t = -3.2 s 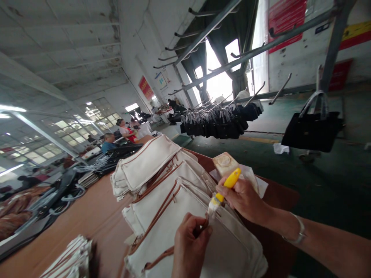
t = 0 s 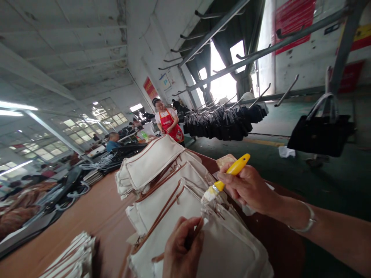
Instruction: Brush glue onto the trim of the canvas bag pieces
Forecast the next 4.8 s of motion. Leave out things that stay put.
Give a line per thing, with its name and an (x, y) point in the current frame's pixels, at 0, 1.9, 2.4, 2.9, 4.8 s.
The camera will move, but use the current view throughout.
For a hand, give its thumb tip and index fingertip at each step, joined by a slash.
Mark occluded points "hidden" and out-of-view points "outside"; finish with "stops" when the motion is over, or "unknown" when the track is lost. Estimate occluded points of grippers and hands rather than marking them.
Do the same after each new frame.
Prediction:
yellow-handled glue brush: (226, 178) (261, 194) hidden hidden (265, 195)
cream canvas bag piece with brown trim: (212, 255) hidden hidden outside hidden
right hand: (220, 177)/(223, 181) (255, 192)/(250, 199) unknown

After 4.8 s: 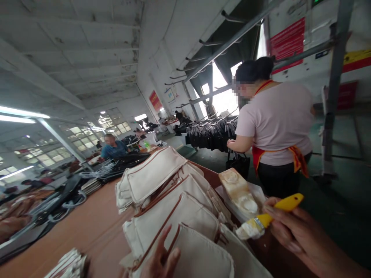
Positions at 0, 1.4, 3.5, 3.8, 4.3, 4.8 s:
yellow-handled glue brush: (271, 215) (236, 220) (287, 186) (265, 208) (244, 224) (246, 218)
right hand: (268, 207)/(266, 216) (229, 212)/(234, 221) (289, 175)/(289, 183) (263, 200)/(270, 210) (241, 214)/(244, 221) (244, 212)/(250, 221)

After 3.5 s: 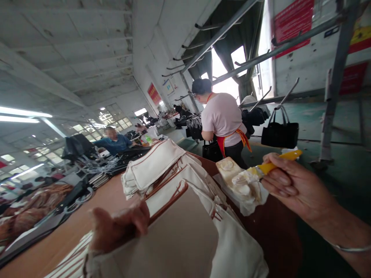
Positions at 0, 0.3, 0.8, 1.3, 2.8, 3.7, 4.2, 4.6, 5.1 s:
yellow-handled glue brush: (267, 167) (250, 188) (232, 202) (234, 197) (218, 193) (230, 211) (233, 202) (235, 195) (237, 187)
cream canvas bag piece with brown trim: (168, 243) (194, 257) (205, 257) (200, 268) (217, 272) outside outside outside hidden
cream canvas bag piece with brown trim: (174, 230) (174, 230) (174, 230) (174, 230) (174, 230) (174, 230) (174, 230) (174, 230) (182, 221)
left hand: (98, 209)/(140, 237) (172, 230)/(174, 230) (187, 230)/(186, 231) (179, 250)/(176, 256) (206, 247)/(207, 250) (201, 255)/(197, 248) outside outside/(112, 273) (181, 192)/(182, 193)
right hand: (269, 158)/(269, 164) (249, 181)/(255, 189) (230, 194)/(233, 200) (233, 191)/(238, 199) (211, 190)/(215, 197) (223, 207)/(228, 212) unknown

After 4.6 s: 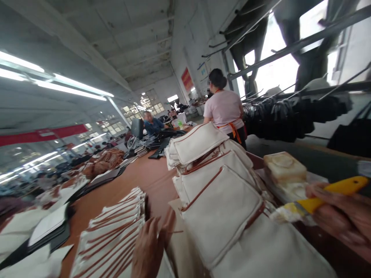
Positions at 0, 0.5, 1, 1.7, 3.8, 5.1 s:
yellow-handled glue brush: (318, 191) (320, 183) (286, 164) (315, 152) hidden hidden
cream canvas bag piece with brown trim: (222, 212) (224, 203) (248, 215) (259, 225) (234, 205) (230, 237)
left hand: (163, 228)/(161, 219) (223, 173)/(223, 175) (261, 191)/(259, 187) (269, 201)/(265, 202) (181, 173)/(211, 215) (218, 211)/(215, 214)

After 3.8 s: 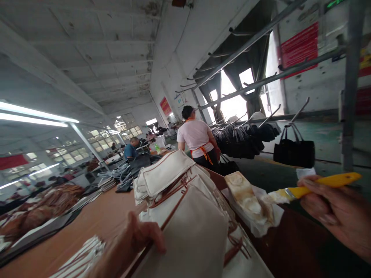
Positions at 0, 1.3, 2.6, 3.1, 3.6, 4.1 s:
yellow-handled glue brush: hidden hidden (271, 200) (242, 216) (234, 217) (238, 212)
cream canvas bag piece with brown trim: (188, 236) (199, 277) (207, 274) outside outside outside
left hand: (136, 213)/(163, 252) (183, 247)/(181, 251) (203, 245)/(202, 240) (208, 251)/(208, 250) (214, 262)/(214, 259) (218, 276)/outside

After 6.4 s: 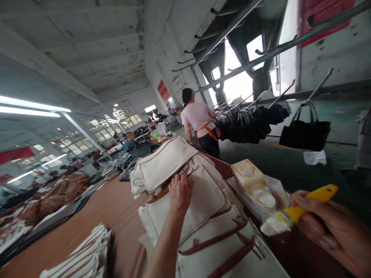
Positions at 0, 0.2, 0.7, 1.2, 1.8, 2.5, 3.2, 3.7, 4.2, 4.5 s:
yellow-handled glue brush: (300, 210) (299, 207) (289, 206) (260, 182) (267, 181) (270, 207) (356, 171) (301, 204) (283, 211) (284, 216)
cream canvas bag piece with brown trim: (188, 202) (192, 200) (189, 211) (199, 231) (224, 262) (230, 274) outside outside outside outside
left hand: (190, 182)/(187, 176) (196, 178)/(192, 177) (197, 189)/(195, 188) (211, 203)/(215, 205) (227, 229)/(232, 229) (227, 245)/(232, 249) unknown
right hand: (298, 196)/(305, 214) (296, 195)/(305, 217) (288, 191)/(296, 211) (251, 176)/(253, 185) (258, 178)/(259, 185) (264, 203)/(270, 214) (357, 156)/outside (293, 193)/(309, 213) (279, 199)/(297, 219) (279, 204)/(294, 223)

